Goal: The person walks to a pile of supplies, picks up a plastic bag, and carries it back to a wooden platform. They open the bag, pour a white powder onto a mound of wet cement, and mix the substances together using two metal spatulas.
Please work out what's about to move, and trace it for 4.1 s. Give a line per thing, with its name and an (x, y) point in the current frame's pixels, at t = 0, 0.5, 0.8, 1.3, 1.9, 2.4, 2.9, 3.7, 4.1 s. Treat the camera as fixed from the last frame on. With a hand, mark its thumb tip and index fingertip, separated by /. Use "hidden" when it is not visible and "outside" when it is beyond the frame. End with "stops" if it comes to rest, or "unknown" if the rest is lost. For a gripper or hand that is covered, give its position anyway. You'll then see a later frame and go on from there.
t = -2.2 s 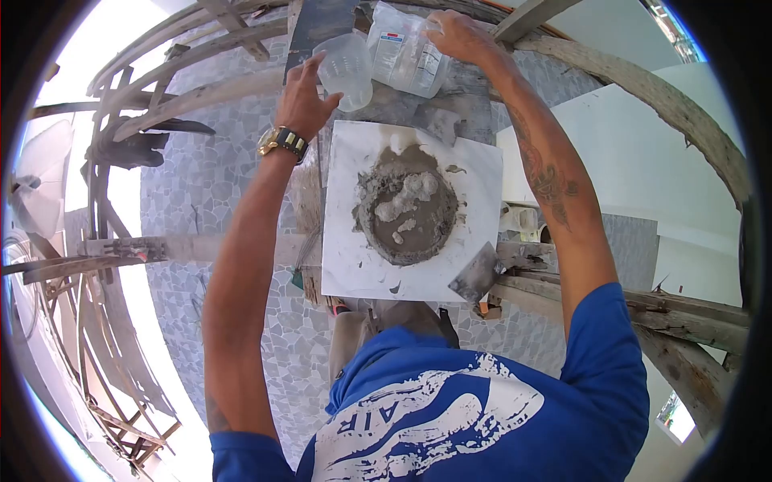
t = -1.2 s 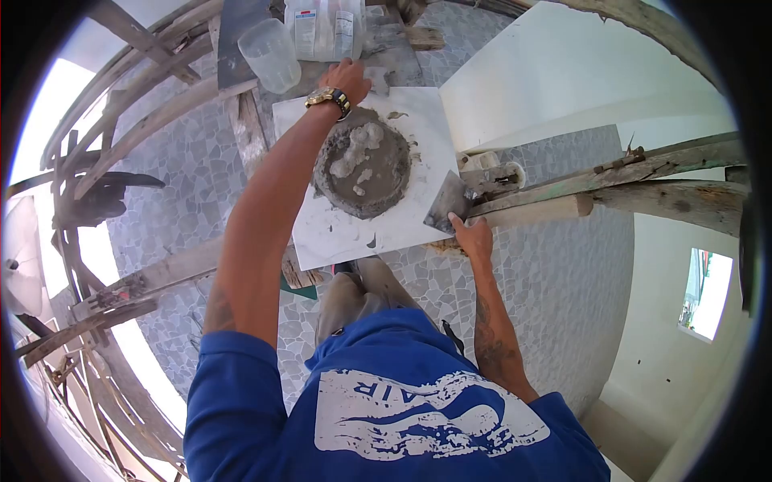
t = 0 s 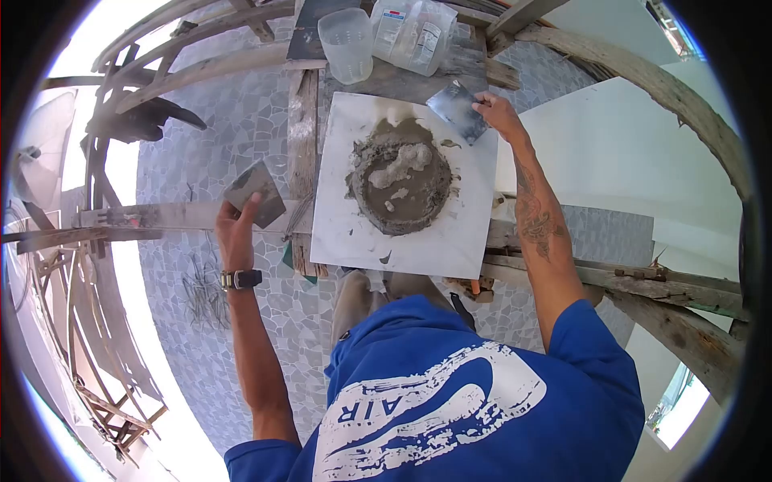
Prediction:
large shiny metal spatula with black grip: (458, 111) (411, 118) (403, 135) (422, 160) (406, 165) (399, 209) (406, 186) (429, 193) (443, 206)
small cement-coated metal spatula: (256, 194) (285, 286) (287, 279) (289, 268) (287, 270) (287, 271) (289, 272) (322, 255) (326, 251)
left hand: (257, 195)/(253, 185) (282, 289)/(279, 278) (287, 284)/(282, 272) (288, 274)/(285, 263) (287, 276)/(285, 264) (287, 276)/(285, 262) (289, 276)/(286, 263) (322, 253)/(306, 241) (326, 250)/(305, 235)
right hand: (472, 105)/(473, 99) (425, 112)/(420, 98) (426, 140)/(422, 128) (435, 168)/(431, 154) (422, 171)/(413, 161) (438, 209)/(423, 200) (441, 196)/(429, 184) (463, 210)/(460, 198) (461, 212)/(468, 203)

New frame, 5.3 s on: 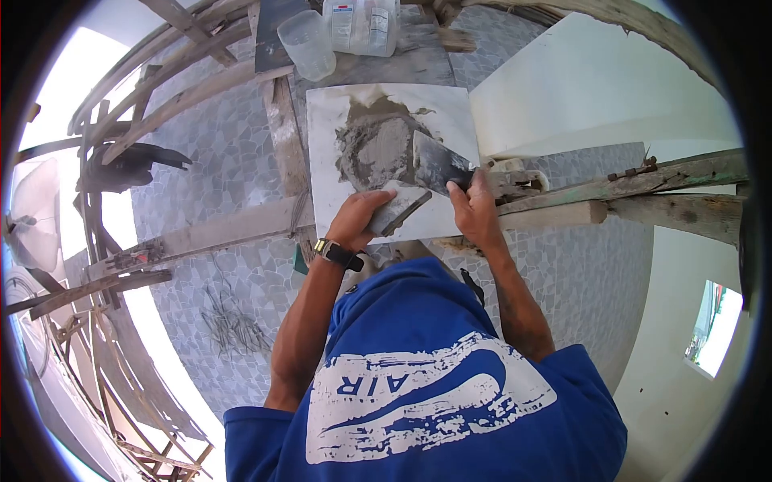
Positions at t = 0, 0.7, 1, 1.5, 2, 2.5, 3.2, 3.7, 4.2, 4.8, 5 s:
white plastic bag of tile grout: (362, 23) (362, 23) (362, 23) (362, 23) (362, 23) (362, 23) (362, 23) (362, 23) (364, 21) (386, 24) (417, 13)
large shiny metal spatula with black grip: (440, 165) (445, 183) (455, 172) (413, 166) (441, 132) (474, 157) (476, 175) (472, 186) (471, 192) (461, 202) (461, 202)
small cement-coated metal spatula: (398, 207) (392, 182) (381, 173) (384, 180) (351, 200) (336, 233) stops
left hand: (390, 190)/(399, 198) (388, 158)/(396, 169) (376, 156)/(378, 163) (378, 162)/(381, 171) (344, 196)/(341, 179) (330, 234)/(322, 217) (330, 231)/(320, 215) (343, 130)/(327, 106) outside (381, 2)/(375, 7) outside
right hand: (454, 184)/(457, 172) (465, 198)/(456, 184) (474, 187)/(463, 171) (445, 177)/(433, 166) (455, 136)/(458, 124) (478, 156)/(482, 146) (482, 176)/(483, 170) (478, 184)/(479, 182) (481, 198)/(489, 194) (491, 171)/(487, 170) (491, 119)/(453, 128)

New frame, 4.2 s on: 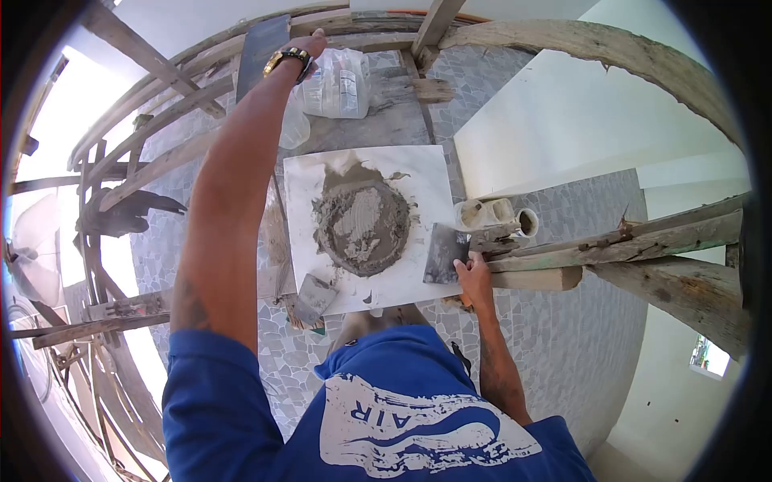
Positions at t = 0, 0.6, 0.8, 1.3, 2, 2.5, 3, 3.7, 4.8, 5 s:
white plastic bag of tile grout: (334, 83) (354, 87) (377, 81) (455, 211) (457, 219) (459, 213) (460, 206) (432, 175) (347, 87) (348, 87)
left hand: (322, 28)/(309, 51) (346, 66)/(340, 73) (381, 59)/(366, 61) (418, 197)/(393, 189) (372, 223)/(369, 214) (384, 212)/(375, 204) (391, 204)/(378, 198) (457, 150)/(446, 140) (355, 51)/(350, 46) (356, 59)/(348, 39)
right hand: (457, 261)/(466, 255) (462, 240)/(460, 236) (460, 188)/(424, 197) (461, 210)/(431, 192) (477, 217)/(454, 205) (484, 218)/(459, 206) (490, 212)/(462, 198) (434, 204)/(416, 211) (446, 249)/(462, 245) (441, 249)/(450, 246)

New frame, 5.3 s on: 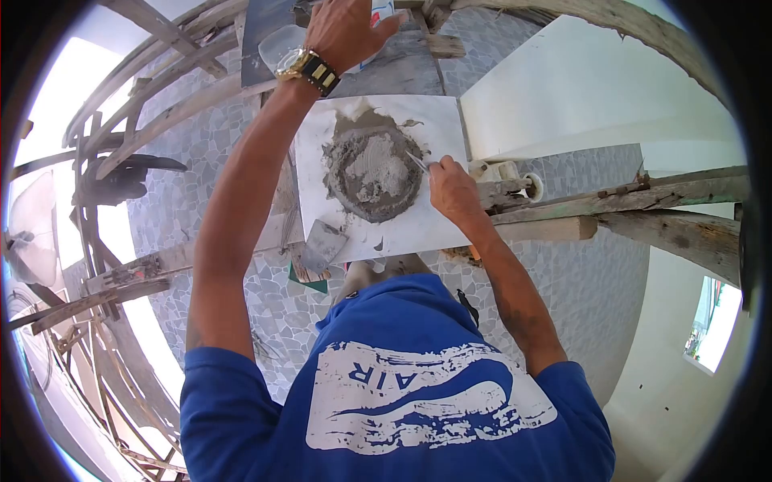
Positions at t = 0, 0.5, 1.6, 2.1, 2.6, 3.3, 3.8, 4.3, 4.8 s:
large shiny metal spatula with black grip: (419, 163) (384, 191) (394, 203) (371, 216) (415, 209) (396, 203) (386, 199) (414, 189) (396, 204)
small cement-coated metal spatula: (323, 245) (323, 245) (344, 240) (366, 220) (360, 202) (372, 213) (364, 209) (362, 189) (348, 197)
left hand: (385, 19)/outside (309, 247)/(290, 230) (348, 262)/(321, 229) (368, 242)/(359, 214) (360, 225)/(349, 198) (372, 239)/(353, 205) (353, 217)/(358, 197) (345, 197)/(356, 183) (344, 208)/(344, 192)
right hand: (434, 180)/(434, 175) (399, 206)/(399, 200) (399, 207)/(403, 199) (403, 228)/(385, 217) (448, 213)/(431, 203) (420, 215)/(409, 201) (413, 209)/(402, 200) (439, 199)/(432, 189) (406, 206)/(417, 205)

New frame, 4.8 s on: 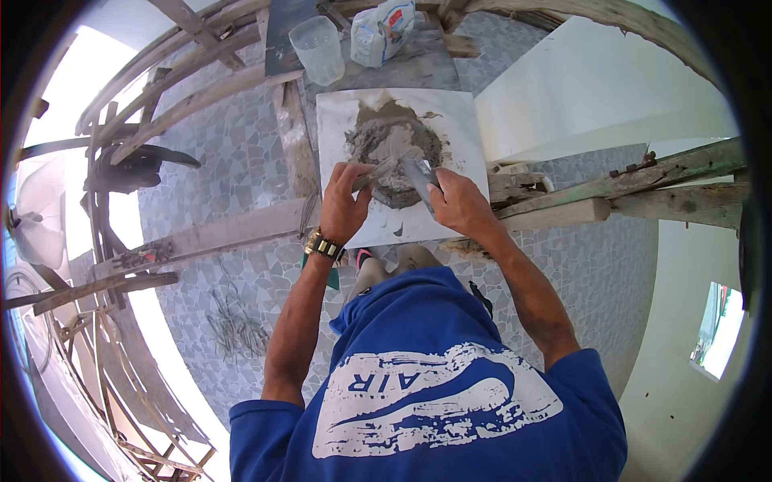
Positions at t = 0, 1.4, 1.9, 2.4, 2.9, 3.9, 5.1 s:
large shiny metal spatula with black grip: (421, 182) (435, 116) (440, 195) (436, 206) (433, 202) (438, 191) (421, 183)
small cement-coated metal spatula: (374, 175) (336, 242) (335, 209) (340, 205) stops
left hand: (370, 185)/(371, 169) (337, 251)/(326, 244) (331, 213)/(324, 206) (334, 207)/(328, 198) (332, 208)/(326, 200) (328, 204)/(326, 198) (328, 202)/(326, 196)
right hand: (431, 184)/(441, 184) (445, 114)/(435, 102) (447, 211)/(440, 191) (429, 219)/(426, 200) (425, 217)/(422, 202) (432, 202)/(429, 189) (424, 197)/(420, 187)

